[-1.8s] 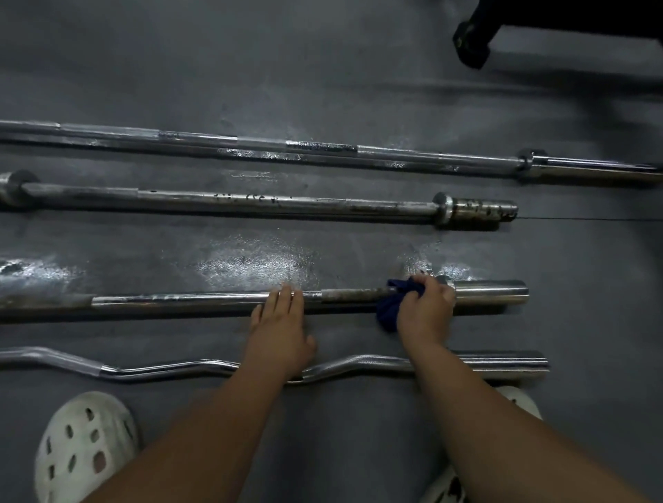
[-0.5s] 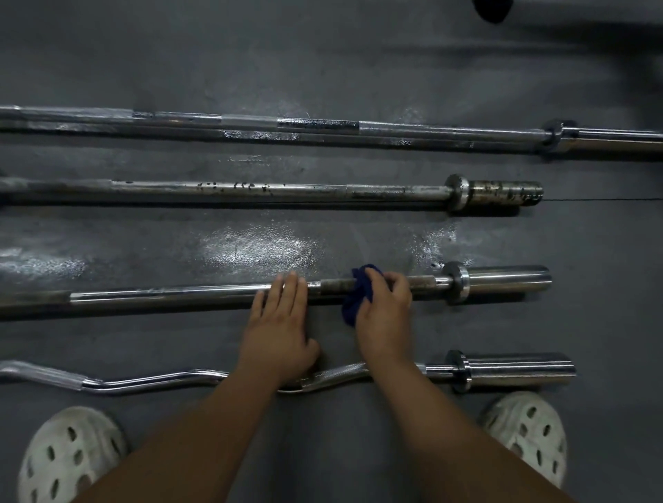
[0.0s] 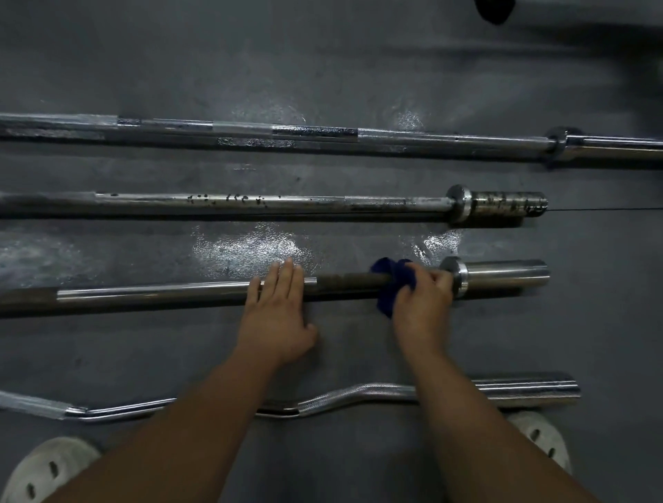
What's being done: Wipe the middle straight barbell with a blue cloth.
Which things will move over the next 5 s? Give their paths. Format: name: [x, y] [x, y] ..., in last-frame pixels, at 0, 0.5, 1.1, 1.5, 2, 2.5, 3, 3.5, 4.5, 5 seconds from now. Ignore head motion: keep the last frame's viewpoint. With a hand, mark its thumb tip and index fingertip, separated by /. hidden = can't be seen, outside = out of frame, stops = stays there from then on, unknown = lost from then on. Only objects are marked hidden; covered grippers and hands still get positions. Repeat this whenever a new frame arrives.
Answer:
blue cloth: [393, 283] [362, 270] [390, 269] [385, 263] [343, 273] [360, 281] [361, 275] [348, 296] [408, 306] [407, 307]
straight barbell with smooth chrome sleeves: [189, 289] [190, 280] [192, 269] [190, 262] [189, 266] [190, 284] [186, 294] [189, 311] [189, 323] [193, 323]
left hand: [315, 320]/[297, 259] [313, 306]/[298, 246] [311, 309]/[304, 247] [319, 296]/[308, 234] [318, 309]/[308, 246] [310, 343]/[307, 276] [312, 348]/[306, 287] [313, 358]/[309, 296] [313, 368]/[310, 310] [314, 366]/[309, 307]
right hand: [407, 287]/[404, 268] [365, 280]/[360, 256] [399, 276]/[406, 251] [400, 270]/[407, 242] [349, 264]/[349, 244] [387, 267]/[387, 247] [358, 303]/[356, 271] [362, 320]/[356, 283] [426, 332]/[449, 296] [428, 295]/[426, 310]

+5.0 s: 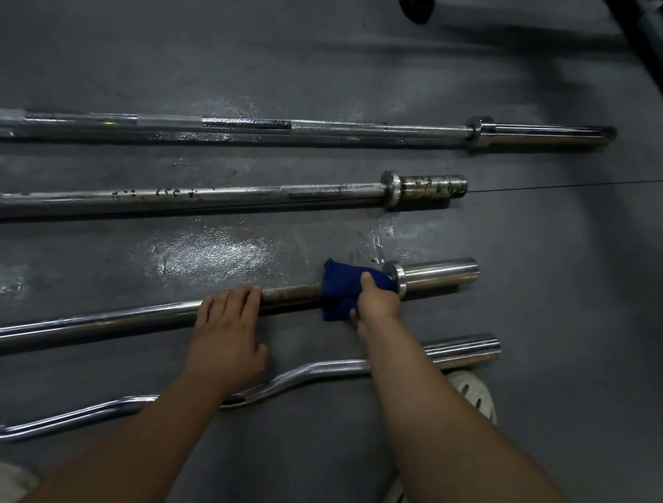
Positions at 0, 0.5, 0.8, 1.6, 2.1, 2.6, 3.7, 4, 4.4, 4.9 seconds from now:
blue cloth: [347, 287] [337, 280] [300, 287] [272, 301] [363, 307] [292, 313] [284, 334] [281, 333] [250, 333] [248, 332]
straight barbell with smooth chrome sleeves: [122, 320] [125, 318] [117, 321] [116, 338] [111, 341] [112, 339] [113, 356] stops
left hand: [257, 352]/[251, 296] [259, 352]/[252, 297] [259, 344]/[253, 302] [254, 352]/[245, 313] [244, 367]/[244, 317] [252, 365]/[249, 316] [252, 387]/[249, 341] [253, 369]/[240, 333] [242, 375]/[232, 328] [240, 371]/[232, 326]
right hand: [365, 274]/[364, 289] [353, 288]/[352, 267] [321, 299]/[310, 275] [264, 337]/[259, 307] [386, 302]/[381, 285] [309, 323]/[300, 301] [308, 346]/[301, 328] [304, 356]/[293, 324] [267, 362]/[255, 329] [269, 360]/[258, 322]

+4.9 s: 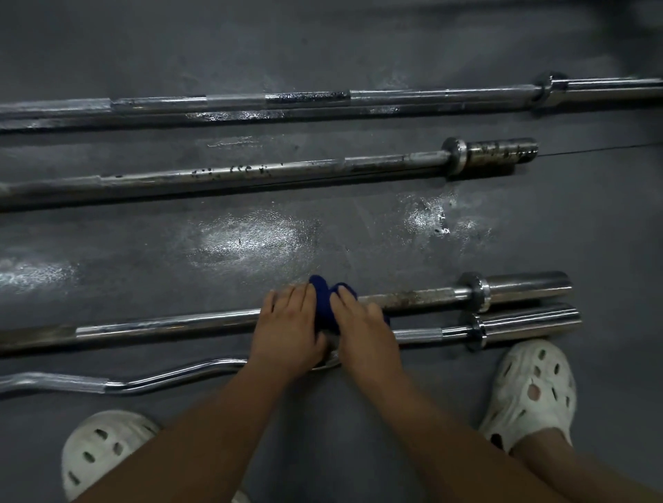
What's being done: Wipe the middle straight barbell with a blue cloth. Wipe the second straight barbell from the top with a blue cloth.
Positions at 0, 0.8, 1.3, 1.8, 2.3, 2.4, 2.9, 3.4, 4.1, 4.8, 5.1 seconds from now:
blue cloth: [325, 300] [362, 291] [243, 277] [215, 271] [212, 193] [218, 190] [275, 184] [337, 189] [417, 166] [495, 154] [539, 148]
left hand: [320, 336]/[306, 295] [307, 306]/[293, 246] [163, 305]/[113, 214] [182, 290]/[149, 223] [190, 218]/[169, 169] [191, 213]/[173, 163] [245, 199]/[231, 149] [271, 223]/[226, 127] [328, 191]/[297, 62] [402, 187]/[380, 106] [453, 178]/[436, 88]
right hand: [346, 325]/[334, 290] [385, 292]/[366, 271] [286, 262]/[248, 238] [243, 261]/[210, 249] [236, 192]/[212, 175] [242, 190]/[219, 173] [297, 186]/[277, 171] [368, 191]/[343, 163] [471, 167]/[447, 116] [521, 164]/[510, 127] [553, 164]/[554, 131]

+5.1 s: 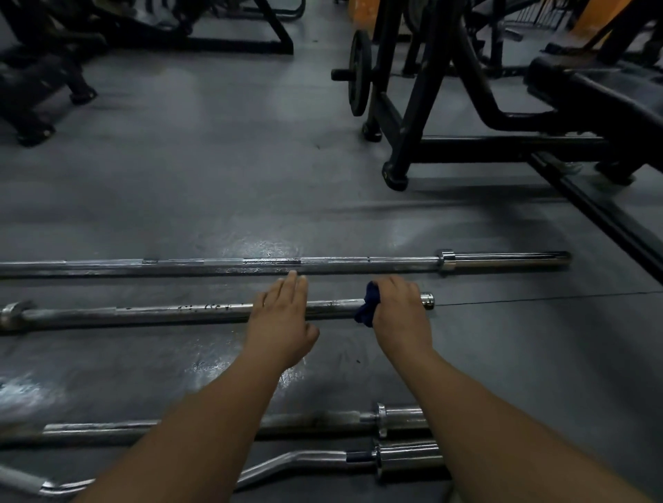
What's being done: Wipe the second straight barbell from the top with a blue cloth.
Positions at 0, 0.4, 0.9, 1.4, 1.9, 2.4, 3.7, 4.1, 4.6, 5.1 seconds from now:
blue cloth: [368, 304] [356, 324] [344, 305] [346, 315] [348, 339] [348, 306] [316, 319] [316, 335] [316, 359] [348, 344]
short straight barbell with worn, chipped sleeve: [203, 310] [203, 310] [201, 312] [199, 314] [192, 329] [198, 322] [197, 324] [192, 337] [181, 359] [176, 376]
left hand: [314, 319]/[302, 271] [310, 329]/[302, 288] [295, 322]/[291, 290] [309, 323]/[300, 296] [304, 359]/[297, 313] [304, 341]/[299, 300] [303, 341]/[297, 301] [299, 364]/[297, 318] [275, 374]/[270, 339] [275, 404]/[268, 360]
right hand: [378, 314]/[374, 295] [370, 325]/[365, 303] [358, 304]/[351, 291] [360, 313]/[353, 309] [366, 327]/[359, 325] [345, 328]/[351, 297] [329, 332]/[329, 303] [334, 354]/[329, 322] [339, 383]/[327, 342] [374, 338]/[368, 335]

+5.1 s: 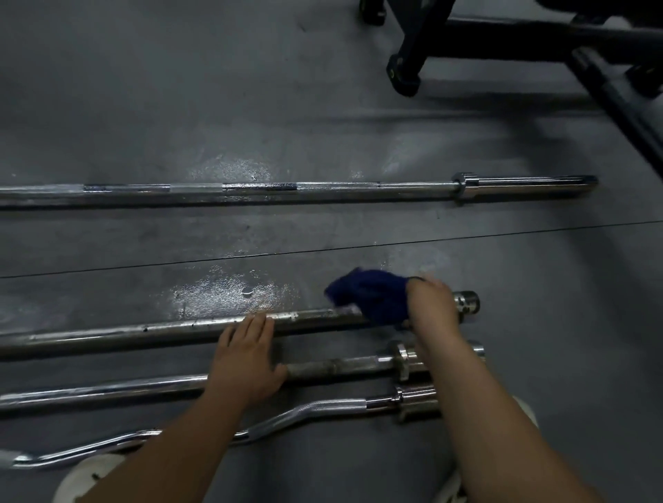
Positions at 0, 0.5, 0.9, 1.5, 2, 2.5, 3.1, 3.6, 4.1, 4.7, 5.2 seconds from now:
blue cloth: [373, 295] [369, 319] [332, 324] [354, 311] [365, 305] [309, 316] [366, 316] [342, 303] [343, 322] [371, 313] [335, 320]
left hand: [286, 362]/[271, 310] [283, 363]/[267, 324] [283, 361]/[265, 325] [284, 362]/[266, 324] [280, 355]/[268, 315] [276, 361]/[266, 318] [277, 363]/[265, 324] [286, 361]/[275, 323] stops
right hand: [407, 287]/[399, 283] [377, 318]/[375, 308] [348, 324]/[341, 310] [350, 333]/[350, 301] [356, 337]/[356, 299] [324, 351]/[309, 303] [370, 338]/[381, 299] [341, 336]/[336, 297] [370, 316]/[356, 296] [387, 309]/[385, 288] [349, 323]/[337, 302]

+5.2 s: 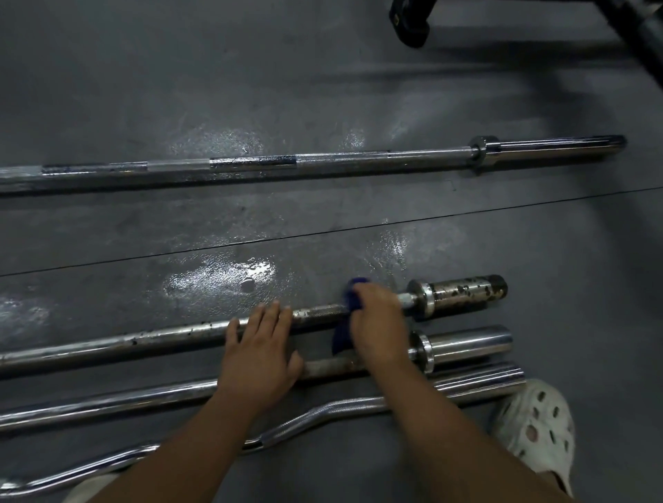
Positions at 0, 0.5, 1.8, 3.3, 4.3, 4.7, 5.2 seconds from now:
blue cloth: [350, 312] [368, 307] [379, 291] [357, 262] [343, 264] [357, 260] [387, 237]
short straight barbell with worn, chipped sleeve: [155, 338] [154, 339] [146, 312] [148, 294] [149, 279] [148, 271] [149, 267]
left hand: [294, 356]/[283, 316] [295, 354]/[284, 311] [295, 322]/[280, 272] [297, 316]/[283, 267] [294, 303]/[281, 250] [294, 296]/[281, 243] [296, 288]/[282, 235]
right hand: [366, 316]/[351, 293] [366, 323]/[365, 301] [386, 308]/[387, 278] [371, 279]/[368, 263] [357, 272]/[356, 253] [367, 266]/[371, 245] [383, 257]/[386, 241]

